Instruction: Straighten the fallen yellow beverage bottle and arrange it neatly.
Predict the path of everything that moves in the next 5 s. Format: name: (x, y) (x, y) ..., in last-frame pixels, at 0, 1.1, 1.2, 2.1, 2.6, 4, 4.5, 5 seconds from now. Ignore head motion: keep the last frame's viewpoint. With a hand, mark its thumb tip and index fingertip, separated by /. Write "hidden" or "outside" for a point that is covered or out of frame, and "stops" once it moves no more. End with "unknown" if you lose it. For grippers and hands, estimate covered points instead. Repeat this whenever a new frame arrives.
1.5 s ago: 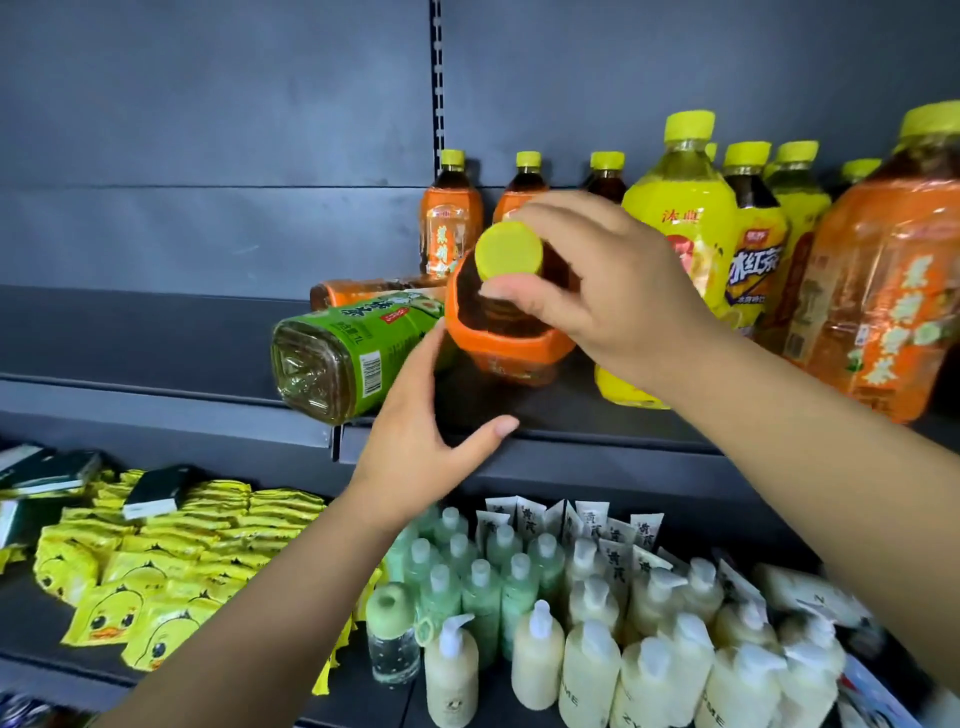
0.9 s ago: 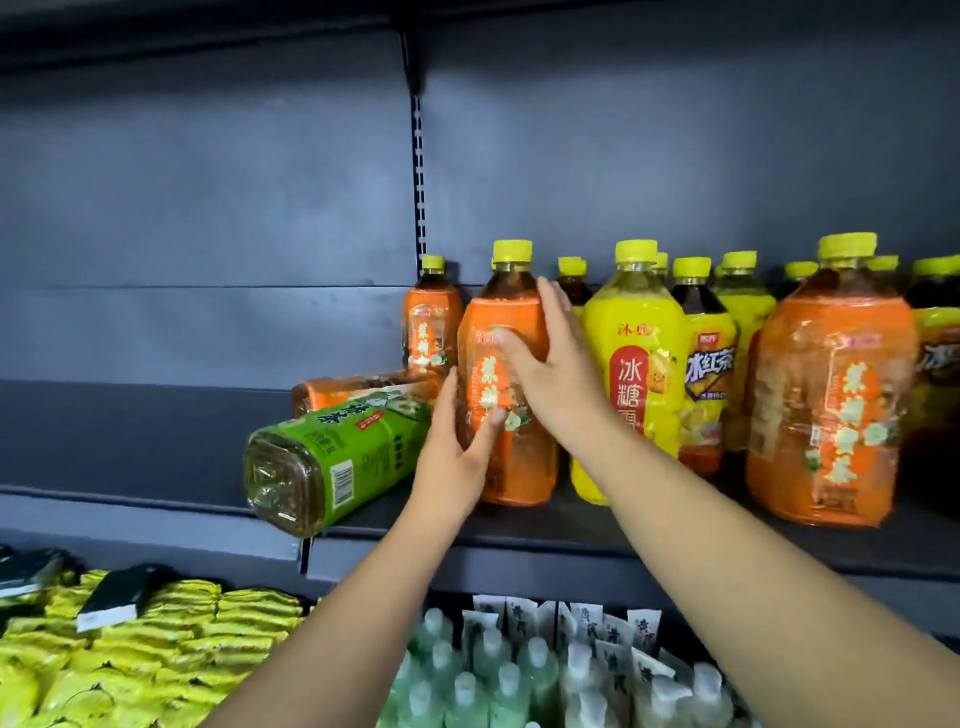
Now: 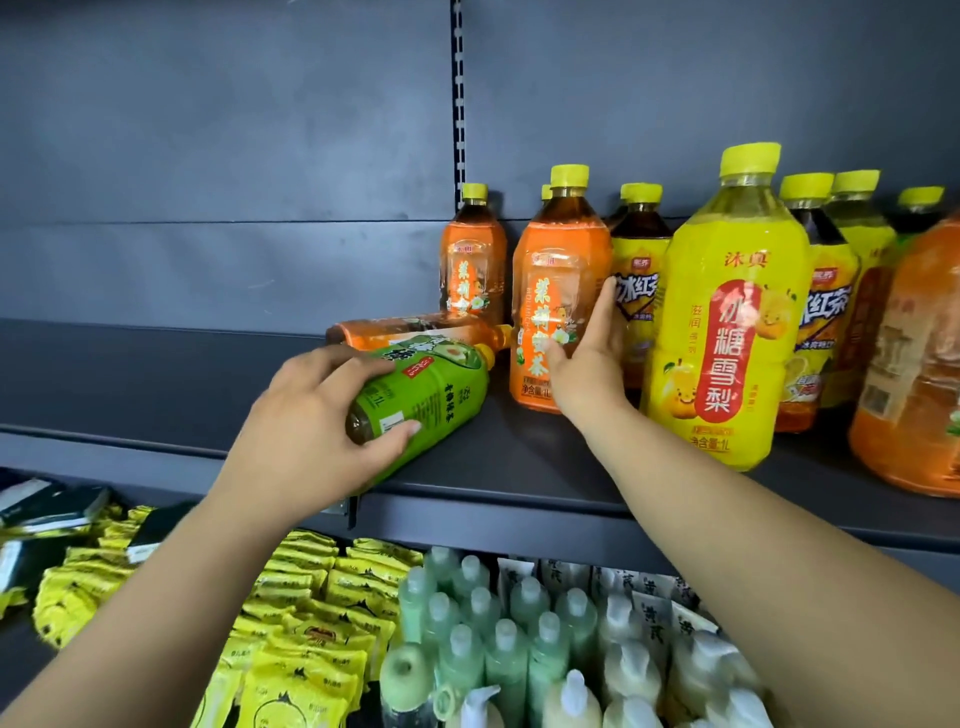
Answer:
orange jasmine tea bottle: (559, 300) (570, 277) stops
green plum tea bottle: (417, 396) (385, 389) (418, 314) (539, 330) (552, 328) stops
orange jasmine tea bottle: (413, 330) (413, 330) (413, 330) (413, 330) (413, 330) (272, 411) (308, 384) (305, 321)
left hand: (417, 419)/(384, 368) (409, 503)/(339, 447) (462, 464)/(364, 346) (556, 400)/(522, 340) (500, 414)/(499, 406) unknown
right hand: (549, 336)/(615, 272) (396, 289)/(419, 279) (399, 217)/(431, 187) (551, 280)/(592, 243) (567, 315)/(571, 284) (200, 357)/(224, 335) (279, 314)/(326, 298) (267, 294)/(342, 223)

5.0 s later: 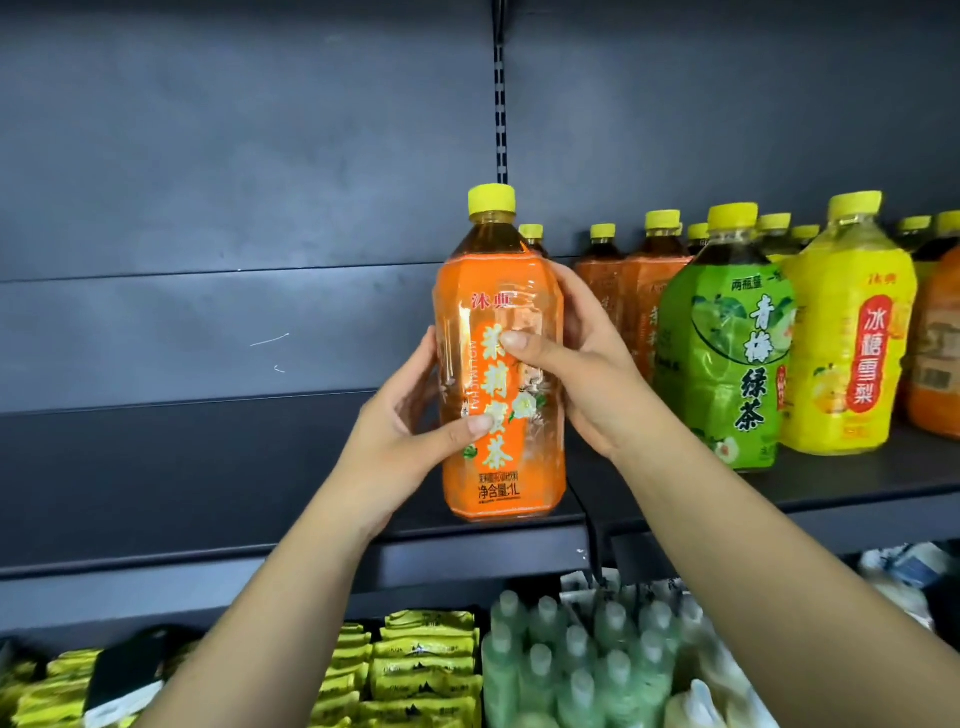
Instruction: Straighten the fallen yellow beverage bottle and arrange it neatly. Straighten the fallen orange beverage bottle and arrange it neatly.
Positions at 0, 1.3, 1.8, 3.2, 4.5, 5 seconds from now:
orange jasmine tea bottle: (499, 368) (557, 330) (576, 327) hidden hidden hidden
left hand: (507, 425)/(464, 323) (514, 458)/(501, 472) (636, 455)/(615, 485) outside outside outside
right hand: (498, 342)/(523, 264) (562, 324)/(608, 317) (722, 492)/(717, 495) outside outside outside

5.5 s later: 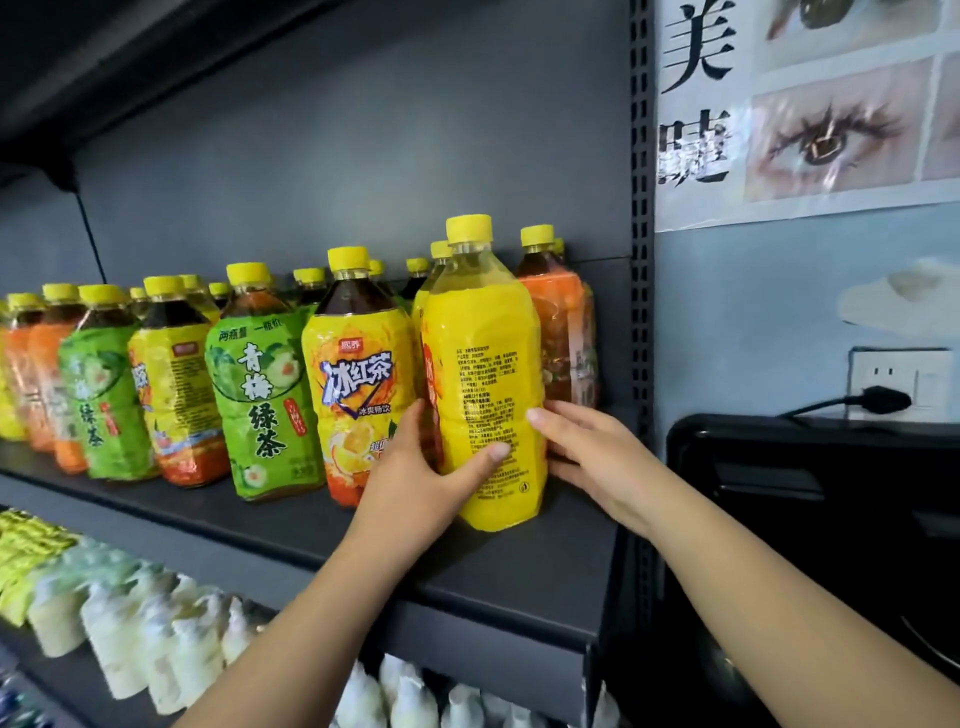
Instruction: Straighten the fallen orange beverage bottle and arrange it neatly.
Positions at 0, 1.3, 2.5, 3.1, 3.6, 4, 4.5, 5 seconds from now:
yellow pear drink bottle: (483, 387) (500, 369) (453, 392) (463, 402) (470, 407) (470, 411) outside outside
orange jasmine tea bottle: (558, 330) (653, 351) (556, 363) (548, 374) (554, 373) (571, 377) (184, 587) outside
left hand: (511, 445)/(453, 384) (547, 408)/(447, 395) (526, 453)/(402, 400) (488, 287)/(444, 267) (517, 419)/(427, 365) (518, 422)/(444, 404) outside unknown
right hand: (522, 413)/(509, 407) (636, 378)/(671, 346) (563, 396)/(564, 353) (517, 273)/(530, 251) (539, 331)/(584, 274) (565, 333)/(592, 284) (74, 619)/(251, 384) outside

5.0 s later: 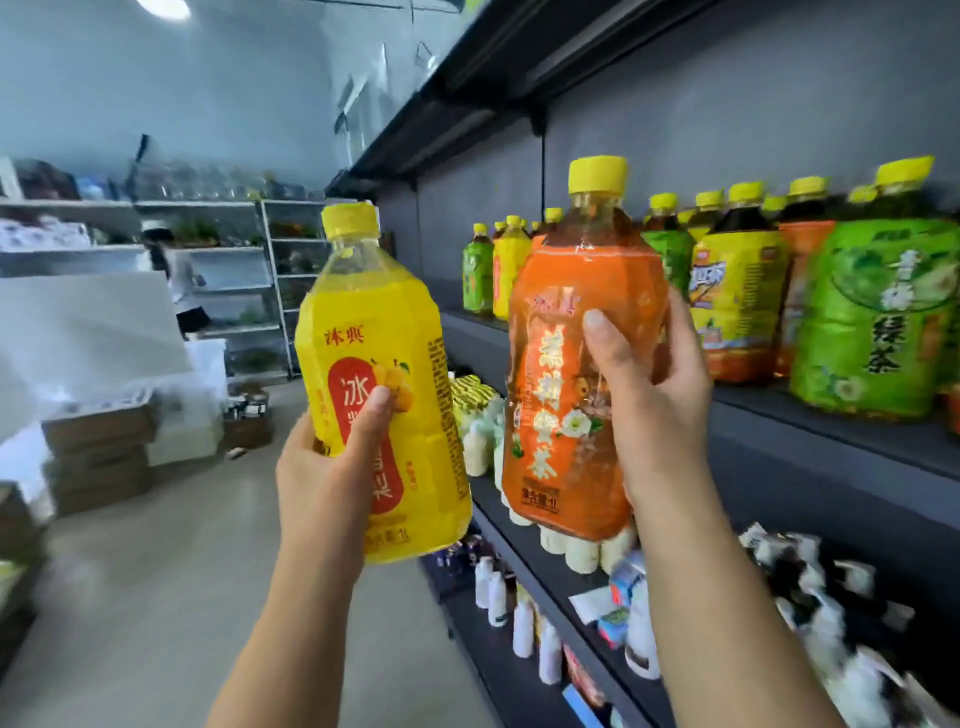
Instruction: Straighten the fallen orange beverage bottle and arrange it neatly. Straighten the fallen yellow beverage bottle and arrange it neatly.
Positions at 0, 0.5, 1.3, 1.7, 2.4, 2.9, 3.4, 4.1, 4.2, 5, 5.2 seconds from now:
yellow pear drink bottle: (379, 398) (364, 324) (347, 286) (382, 280) (433, 262) (451, 266) (457, 258) stops
orange jasmine tea bottle: (582, 368) (458, 325) (409, 296) (429, 280) (448, 269) (457, 264) (467, 259) stops
yellow-label iced tea bottle: hidden (600, 280) (600, 280) (600, 280) (600, 280) (600, 280) (600, 280) (600, 280) (600, 280) (588, 292) (591, 297)
left hand: (395, 379)/(377, 395) (360, 318)/(358, 324) (346, 292)/(356, 291) (381, 282)/(391, 285) (432, 259)/(443, 261) (446, 266)/(461, 261) (433, 255)/(441, 241) (475, 246)/(492, 245) (478, 234)/(498, 231) (521, 216)/(521, 210) (518, 218)/(518, 212)
right hand: (588, 316)/(637, 267) (449, 296)/(487, 273) (390, 279)/(431, 262) (408, 266)/(449, 252) (431, 256)/(463, 243) (450, 263)/(459, 249) (462, 266)/(467, 255) (504, 241)/(516, 236) (503, 229)/(519, 221) (549, 220)/(567, 220) (555, 236)/(567, 234)

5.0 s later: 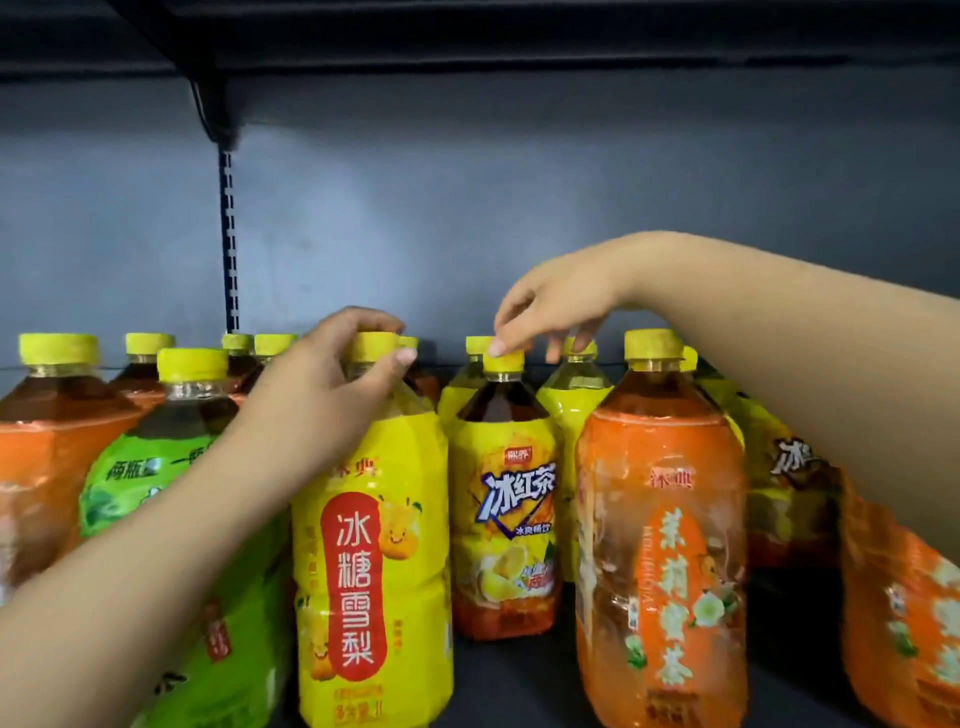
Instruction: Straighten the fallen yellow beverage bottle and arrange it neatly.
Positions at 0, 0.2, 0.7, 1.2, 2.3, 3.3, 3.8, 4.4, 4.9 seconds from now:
yellow-label iced tea bottle: (506, 503) (503, 505) (491, 471) (566, 203) outside (836, 371) (901, 536) (925, 583) (922, 578)
yellow-label iced tea bottle: hidden hidden (799, 479) (799, 479) (799, 479) (799, 479) (689, 502) (697, 519) (705, 538)
left hand: (411, 337)/(408, 318) (398, 342)/(397, 323) (391, 335)/(385, 311) (609, 140)/(552, 181) (738, 312)/(655, 338) (582, 302)/(547, 268) (686, 419)/(619, 407) (749, 484)/(630, 445) (784, 500)/(649, 453)
right hand: (478, 352)/(496, 350) (472, 390)/(484, 381) (447, 320)/(481, 326) outside outside/(950, 110) (847, 313)/(830, 270) outside/(953, 373) outside (923, 560)/outside

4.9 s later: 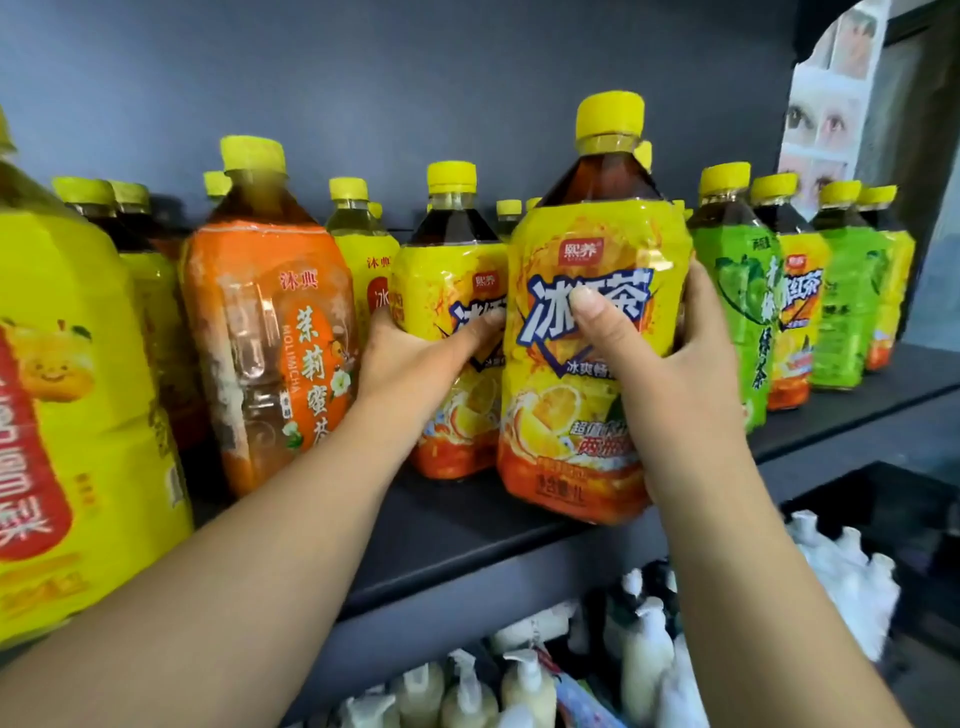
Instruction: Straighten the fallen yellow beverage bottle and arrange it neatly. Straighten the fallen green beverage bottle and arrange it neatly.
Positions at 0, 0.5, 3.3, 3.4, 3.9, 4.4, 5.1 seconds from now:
yellow-label iced tea bottle: (593, 330) (800, 334) (904, 277) (870, 276) (790, 280) (923, 250) hidden
yellow-label iced tea bottle: (453, 338) (469, 277) outside outside (958, 279) (940, 276) (913, 272)
left hand: (513, 295)/(424, 291) (537, 247)/(462, 237) outside/(929, 259) outside/(937, 263) outside/(935, 258) outside/(869, 260) (861, 287)/(892, 250)
right hand: (575, 289)/(628, 238) (819, 280)/(843, 239) (937, 265)/(874, 242) (905, 263)/(840, 243) (806, 267)/(775, 247) outside/(887, 226) (881, 260)/(852, 230)

